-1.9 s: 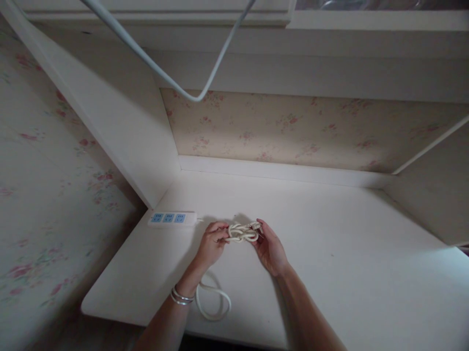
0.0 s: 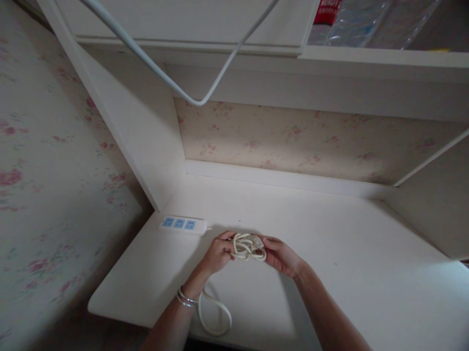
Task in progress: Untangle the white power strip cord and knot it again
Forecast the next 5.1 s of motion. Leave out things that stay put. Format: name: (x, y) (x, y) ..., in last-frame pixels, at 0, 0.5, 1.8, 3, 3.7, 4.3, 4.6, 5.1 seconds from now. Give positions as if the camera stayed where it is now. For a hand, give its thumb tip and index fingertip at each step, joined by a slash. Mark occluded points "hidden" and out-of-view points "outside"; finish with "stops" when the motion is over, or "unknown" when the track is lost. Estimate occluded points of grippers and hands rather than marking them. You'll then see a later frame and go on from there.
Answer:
white power strip with cord: (248, 247) (247, 245) (246, 240) (242, 243) (239, 239) (238, 239) (243, 237) (242, 234)
left hand: (232, 255)/(238, 261) (231, 250)/(238, 259) (233, 247)/(241, 249) (236, 236)/(238, 236) (225, 226)/(233, 228) (231, 233)/(229, 234) (242, 243)/(236, 245) (239, 243)/(233, 222)
right hand: (262, 239)/(251, 237) (261, 240)/(256, 239) (256, 234)/(259, 237) (261, 239)/(262, 233) (245, 256)/(241, 249) (246, 258)/(241, 252) (246, 256)/(242, 250) (246, 254)/(248, 247)

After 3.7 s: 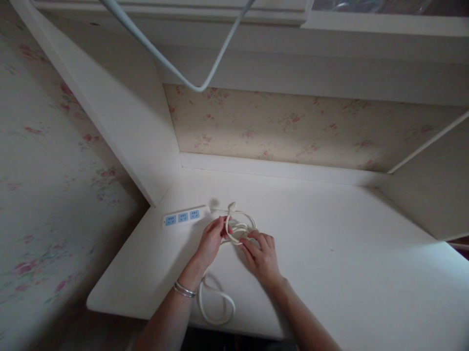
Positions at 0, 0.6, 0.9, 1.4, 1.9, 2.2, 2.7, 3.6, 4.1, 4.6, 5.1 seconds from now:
white power strip with cord: (238, 231) (237, 231) (242, 229) (241, 226) (244, 228) (245, 228) (243, 226) (244, 227) (243, 224) (241, 222) (234, 218)
left hand: (224, 219)/(232, 221) (230, 226)/(228, 227) (241, 235)/(236, 237) (239, 235)/(232, 214) (245, 246)/(237, 220) (241, 235)/(239, 221) (233, 227)/(236, 222) (239, 236)/(241, 240) (238, 235)/(239, 235) (230, 230)/(233, 225) (229, 225)/(236, 221)
right hand: (244, 248)/(240, 240) (246, 249)/(240, 243) (246, 248)/(241, 242) (245, 245)/(248, 238) (247, 248)/(244, 241) (244, 245)/(243, 237) (246, 247)/(241, 242) (280, 222)/(274, 234) (277, 222)/(271, 220) (270, 218)/(264, 224) (255, 213)/(251, 221)

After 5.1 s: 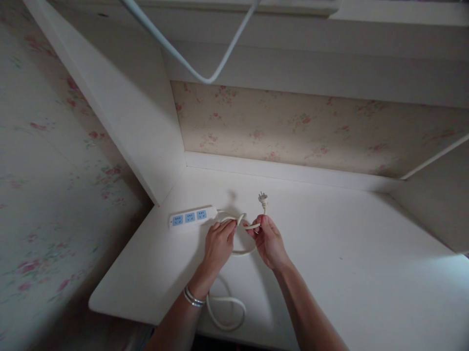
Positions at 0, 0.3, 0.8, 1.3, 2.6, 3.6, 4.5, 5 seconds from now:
right hand: (264, 218)/(258, 226) (261, 219)/(256, 224) (263, 222)/(260, 223) (264, 223)/(261, 223) (253, 226)/(249, 228) (255, 223)/(253, 223) (241, 230)/(236, 228) (248, 226)/(253, 227)

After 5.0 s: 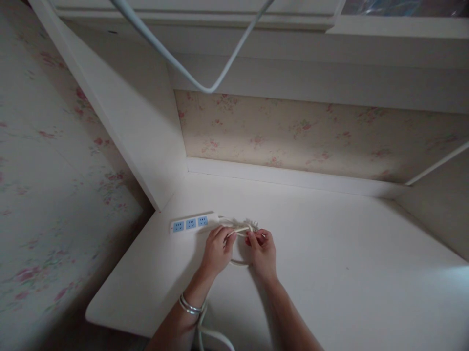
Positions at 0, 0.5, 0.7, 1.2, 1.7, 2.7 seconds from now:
left hand: (235, 234)/(237, 235) (240, 236)/(238, 248) (243, 243)/(242, 254) (241, 237)/(235, 251) (238, 234)/(233, 247) (238, 238)/(244, 236)

